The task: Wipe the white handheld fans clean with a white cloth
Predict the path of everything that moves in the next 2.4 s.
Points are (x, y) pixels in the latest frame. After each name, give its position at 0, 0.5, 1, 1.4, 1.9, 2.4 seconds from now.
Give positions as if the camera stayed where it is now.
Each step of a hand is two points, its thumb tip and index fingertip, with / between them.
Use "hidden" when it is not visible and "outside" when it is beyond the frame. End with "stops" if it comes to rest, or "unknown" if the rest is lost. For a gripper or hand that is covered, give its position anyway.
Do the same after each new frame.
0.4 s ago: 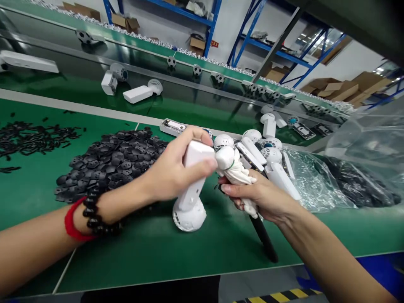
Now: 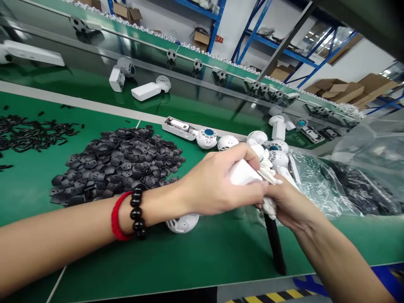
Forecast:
white handheld fan: (218, 192) (150, 175) (148, 177) (142, 177) (141, 175) (143, 174)
white cloth-wrapped mallet with black handle: (268, 194) (220, 190) (200, 175) (190, 170) (208, 189) (224, 194)
black pentagon patch: hidden hidden hidden (177, 195) (162, 192) (164, 192)
left hand: (268, 192)/(255, 174) (140, 156)/(146, 131) (134, 161)/(139, 136) (130, 160)/(137, 138) (131, 155)/(139, 139) (132, 151)/(140, 137)
right hand: (243, 186)/(248, 179) (196, 201)/(195, 192) (184, 197)/(189, 189) (170, 195)/(186, 179) (220, 202)/(202, 168) (220, 231)/(196, 201)

